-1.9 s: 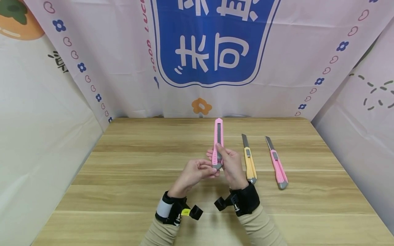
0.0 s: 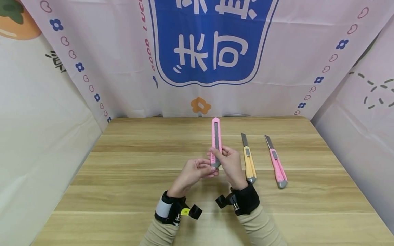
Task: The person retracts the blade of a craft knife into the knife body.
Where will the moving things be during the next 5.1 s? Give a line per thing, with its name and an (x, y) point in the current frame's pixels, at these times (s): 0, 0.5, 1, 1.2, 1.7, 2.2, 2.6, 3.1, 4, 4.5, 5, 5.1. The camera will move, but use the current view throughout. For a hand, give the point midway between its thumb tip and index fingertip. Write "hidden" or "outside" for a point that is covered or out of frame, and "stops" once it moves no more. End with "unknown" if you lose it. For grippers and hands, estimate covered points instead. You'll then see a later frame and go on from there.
pink craft knife: (216, 143) (215, 144) (217, 149) (218, 151) (225, 157) (225, 162) stops
left hand: (210, 167) (208, 167) (209, 172) (210, 175) (202, 167) stops
right hand: (206, 146) (207, 149) (209, 155) (209, 159) (217, 166) (219, 169) (218, 170) (218, 170) (241, 168) (242, 169) (243, 165) (242, 164)

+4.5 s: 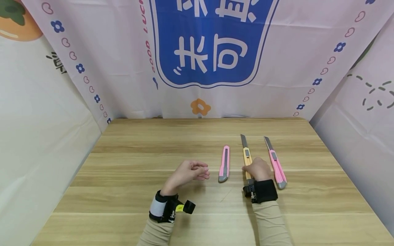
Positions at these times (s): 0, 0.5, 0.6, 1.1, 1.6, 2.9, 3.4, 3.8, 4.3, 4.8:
yellow craft knife: (247, 159) (249, 155) (248, 154) (242, 147) (226, 145) (218, 146) (222, 148) stops
left hand: (202, 168) (201, 168) (201, 167) (206, 166) (216, 172) (215, 173) (218, 178) stops
right hand: (241, 170) (243, 166) (242, 165) (235, 159) (219, 159) (213, 143) stops

